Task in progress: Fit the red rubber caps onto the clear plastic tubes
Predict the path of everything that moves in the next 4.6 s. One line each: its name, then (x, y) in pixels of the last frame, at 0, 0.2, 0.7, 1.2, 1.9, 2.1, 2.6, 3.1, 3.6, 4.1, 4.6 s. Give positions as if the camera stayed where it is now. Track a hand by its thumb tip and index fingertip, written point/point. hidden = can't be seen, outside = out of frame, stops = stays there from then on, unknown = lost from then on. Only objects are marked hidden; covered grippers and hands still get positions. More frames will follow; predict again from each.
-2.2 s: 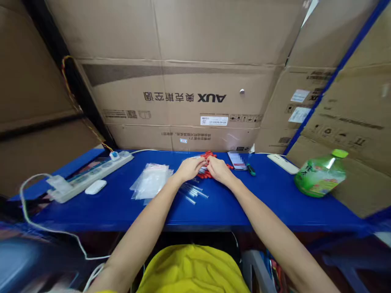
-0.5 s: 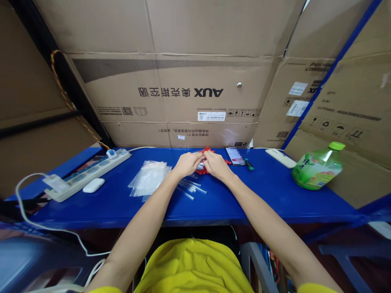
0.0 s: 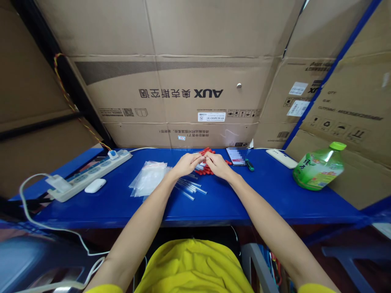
clear plastic tube: (201, 157) (200, 154) hidden hidden (198, 155) (199, 155) (200, 155) (201, 155) (193, 150) (186, 146) (190, 168)
red rubber cap: (205, 154) (205, 152) (209, 149) (205, 152) (202, 153) (203, 153) (205, 152) (204, 152) (207, 151) (238, 142) hidden
left hand: (204, 158)/(201, 165) (205, 156)/(199, 164) (207, 149)/(203, 158) (202, 155)/(201, 161) (203, 156)/(202, 164) (204, 159)/(205, 161) (204, 159)/(205, 160) (204, 156)/(200, 163) (207, 154)/(201, 161) (188, 146)/(187, 154) (195, 172)/(194, 171)
right hand: (206, 158)/(205, 163) (205, 155)/(206, 162) (213, 147)/(213, 156) (209, 157)/(208, 159) (204, 160)/(203, 159) (204, 160)/(205, 161) (207, 159)/(204, 159) (205, 155)/(205, 162) (211, 152)/(213, 160) (229, 140)/(229, 147) (217, 158)/(221, 158)

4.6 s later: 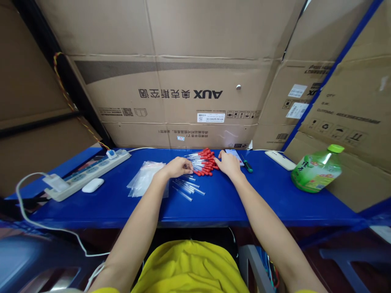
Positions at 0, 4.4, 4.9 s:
left hand: (193, 173)/(192, 172) (185, 187)/(193, 196) (171, 127)/(189, 124)

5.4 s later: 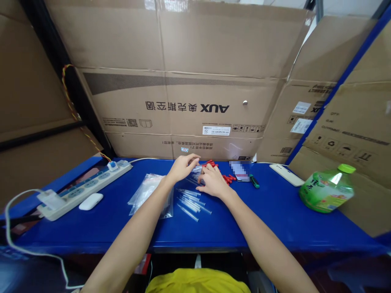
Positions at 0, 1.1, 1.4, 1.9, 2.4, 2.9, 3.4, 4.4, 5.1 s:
red rubber cap: hidden (193, 170) (190, 170) (189, 169) (201, 170) (208, 167) stops
left hand: (200, 159)/(201, 159) (179, 152)/(179, 163) (174, 152)/(173, 162) (172, 151)/(170, 161) unknown
right hand: (196, 190)/(200, 184) (193, 170)/(194, 177) (190, 172)/(192, 178) (190, 172)/(192, 179) (203, 170)/(204, 176) (209, 169)/(207, 167) (206, 172)/(206, 171) (205, 171)/(204, 167) (205, 173)/(206, 172)

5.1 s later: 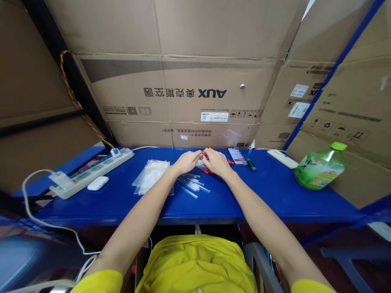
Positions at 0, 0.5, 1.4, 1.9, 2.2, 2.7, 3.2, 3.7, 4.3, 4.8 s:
left hand: (201, 156)/(201, 159) (202, 155)/(200, 160) (202, 155)/(201, 158) (202, 155)/(201, 160) (202, 157)/(201, 161) (203, 156)/(201, 161) (202, 155)/(196, 161) (206, 150)/(203, 158) (202, 153)/(201, 158) (201, 158)/(202, 161)
right hand: (203, 156)/(204, 156) (202, 156)/(205, 155) (203, 154)/(202, 155) (203, 157)/(203, 155) (203, 157)/(204, 156) (203, 156)/(204, 156) (202, 154)/(205, 160) (207, 147)/(210, 155) (203, 156)/(203, 154) (205, 157)/(205, 156)

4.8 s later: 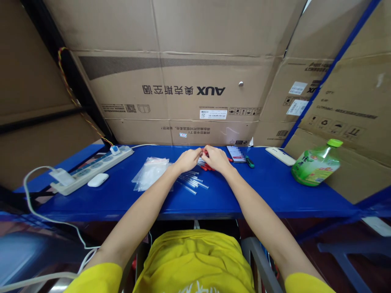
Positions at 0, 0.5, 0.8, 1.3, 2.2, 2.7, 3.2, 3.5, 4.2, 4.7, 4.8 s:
clear plastic tube: hidden hidden hidden hidden (199, 147) (199, 148) (198, 161) (200, 160) (201, 150) stops
red rubber cap: (204, 151) (204, 150) (204, 149) (205, 148) (226, 149) hidden hidden hidden hidden hidden hidden
red rubber cap: hidden hidden hidden hidden hidden hidden (218, 150) (207, 159) (206, 149) stops
left hand: (200, 155)/(201, 158) (201, 154)/(201, 158) (203, 153)/(202, 158) (204, 146)/(201, 155) (203, 146)/(201, 147) (204, 148)/(202, 149) (199, 167)/(199, 165) (200, 167)/(201, 166) (202, 154)/(204, 155) (203, 153)/(202, 156) (204, 152)/(202, 154)
right hand: (204, 154)/(204, 154) (203, 154)/(204, 155) (205, 153)/(205, 154) (204, 149)/(207, 152) (224, 153)/(225, 150) (224, 156)/(224, 157) (218, 151)/(217, 152) (209, 159)/(210, 159) (207, 152)/(206, 150) stops

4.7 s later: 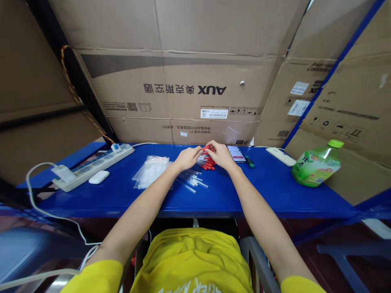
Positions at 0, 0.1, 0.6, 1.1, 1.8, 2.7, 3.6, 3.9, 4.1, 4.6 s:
clear plastic tube: (201, 149) (200, 149) (197, 144) (196, 145) (197, 145) hidden hidden (187, 142) (189, 144) (190, 144)
red rubber cap: (205, 148) (205, 149) (203, 147) (203, 146) (203, 145) hidden (197, 149) stops
left hand: (203, 152)/(202, 155) (204, 151)/(202, 153) (186, 131)/(197, 139) (187, 131)/(198, 141) (190, 135)/(195, 141) (197, 136)/(198, 147) (183, 129)/(185, 142) (175, 129)/(178, 140) stops
right hand: (206, 150)/(206, 148) (206, 149)/(206, 148) (203, 149)/(203, 148) (202, 147)/(201, 149) (203, 147)/(202, 151) (205, 150)/(202, 151) (198, 150)/(197, 155) (196, 151)/(197, 154) (197, 150)/(198, 156) (197, 149)/(202, 157)

